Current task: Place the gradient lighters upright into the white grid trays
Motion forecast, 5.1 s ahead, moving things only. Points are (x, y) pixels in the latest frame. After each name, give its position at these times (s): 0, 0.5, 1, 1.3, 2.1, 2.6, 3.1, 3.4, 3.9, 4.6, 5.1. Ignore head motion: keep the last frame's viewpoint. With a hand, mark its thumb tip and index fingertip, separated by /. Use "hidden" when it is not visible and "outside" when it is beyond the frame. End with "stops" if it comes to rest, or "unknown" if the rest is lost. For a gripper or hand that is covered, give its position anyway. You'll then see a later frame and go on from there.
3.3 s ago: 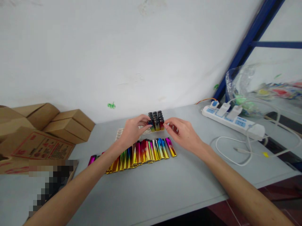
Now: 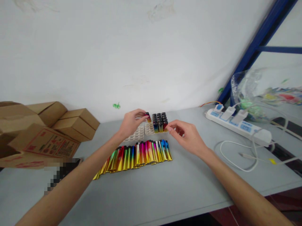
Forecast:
blue and gold lighter: (168, 150) (168, 150) (168, 150) (166, 149) (157, 152) (154, 148) (137, 148) (135, 149) (136, 130) (149, 122) (150, 121)
left hand: (149, 117)/(146, 116) (152, 120)/(150, 118) (142, 129)/(142, 120) (141, 137)/(142, 131) (153, 142)/(158, 152) (158, 147)/(156, 158) (145, 142)/(139, 158) (143, 143)/(139, 157) (142, 129)/(142, 135) (150, 122)/(148, 119) (152, 120)/(150, 118)
right hand: (168, 128)/(166, 130) (168, 136)/(167, 138) (165, 146)/(164, 141) (161, 148)/(162, 142) (156, 159)/(153, 141) (156, 159)/(148, 139) (161, 140)/(156, 135) (160, 139)/(156, 136) (164, 133)/(160, 130) (166, 132)/(163, 128) (167, 140)/(167, 139)

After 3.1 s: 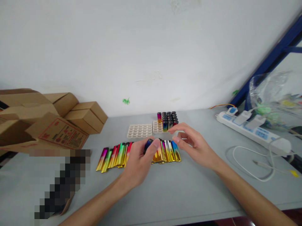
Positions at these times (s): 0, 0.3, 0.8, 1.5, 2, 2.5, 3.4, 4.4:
blue and gold lighter: (149, 145) (147, 145) (149, 126) (159, 119) stops
blue and gold lighter: (176, 151) (176, 151) (176, 151) (176, 151) (176, 151) (177, 150) (163, 149) (149, 147)
left hand: (158, 140)/(150, 155) (155, 140)/(149, 154) (155, 126)/(154, 132) (160, 120)/(158, 116) (162, 118)/(160, 115) (161, 121)/(158, 113) (166, 141)/(169, 154) (159, 145)/(149, 161)
right hand: (174, 139)/(168, 133) (173, 138)/(167, 134) (176, 132)/(172, 128) (178, 131)/(174, 127) (177, 139)/(177, 139) (176, 146)/(174, 141) (168, 150)/(167, 137) (170, 136)/(173, 115)

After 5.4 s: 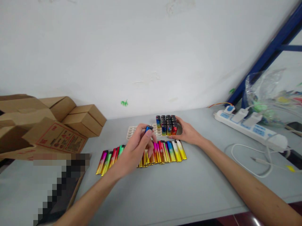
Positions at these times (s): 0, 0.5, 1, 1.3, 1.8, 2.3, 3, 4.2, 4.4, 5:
blue and gold lighter: (149, 131) (159, 125) stops
silver and gold lighter: (181, 150) (181, 150) (181, 150) (181, 150) (187, 150) (193, 157) (157, 135) (148, 148) (149, 148) (154, 129)
left hand: (153, 131)/(155, 134) (160, 125)/(158, 120) (160, 126)/(160, 123) (174, 142)/(174, 135) (186, 159)/(184, 148) (187, 161)/(189, 155) (156, 143)/(151, 145) (153, 146)/(145, 158) (154, 146)/(146, 158) (158, 131)/(158, 128)

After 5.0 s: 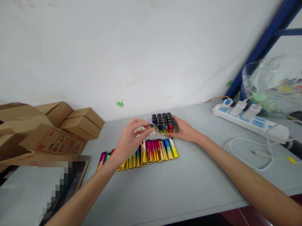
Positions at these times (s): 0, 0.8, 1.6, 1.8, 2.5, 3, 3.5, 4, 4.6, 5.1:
silver and gold lighter: (148, 128) (155, 125) stops
silver and gold lighter: (174, 148) (174, 148) (174, 148) (175, 148) (178, 152) (159, 142) (149, 144) (145, 147) (150, 129) (153, 128)
left hand: (152, 130)/(153, 127) (156, 127)/(154, 121) (179, 161)/(177, 147) (180, 159)/(177, 150) (180, 165)/(186, 153) (165, 151)/(160, 131) (156, 144)/(146, 157) (153, 143)/(144, 157) (153, 130)/(154, 127) (155, 128)/(154, 125)

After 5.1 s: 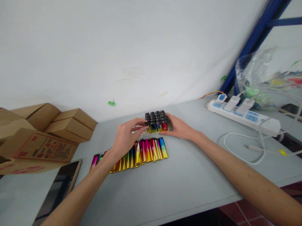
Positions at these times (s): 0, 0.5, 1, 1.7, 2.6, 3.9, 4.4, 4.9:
blue and gold lighter: (163, 148) (163, 148) (163, 148) (156, 146) (132, 146) (142, 117) stops
left hand: (148, 127)/(147, 124) (149, 128)/(149, 125) (169, 156)/(169, 143) (162, 155)/(165, 142) (141, 141)/(132, 154) (144, 117)/(143, 115) (144, 118)/(143, 115) (146, 120)/(145, 118)

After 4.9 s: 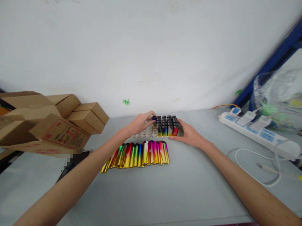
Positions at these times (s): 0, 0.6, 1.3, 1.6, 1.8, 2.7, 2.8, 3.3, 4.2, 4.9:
red and gold lighter: (162, 153) (162, 153) (154, 136) (151, 132) (149, 132) (144, 146) (144, 146) (147, 130) (154, 123) (154, 123)
left hand: (157, 122)/(156, 120) (158, 146)/(158, 138) (160, 147)/(163, 131) (154, 136)/(152, 121) (154, 138)/(153, 127) (151, 142)/(142, 154) (151, 142)/(143, 154) (149, 130)/(152, 131) (156, 122)/(155, 119) (156, 122)/(155, 119)

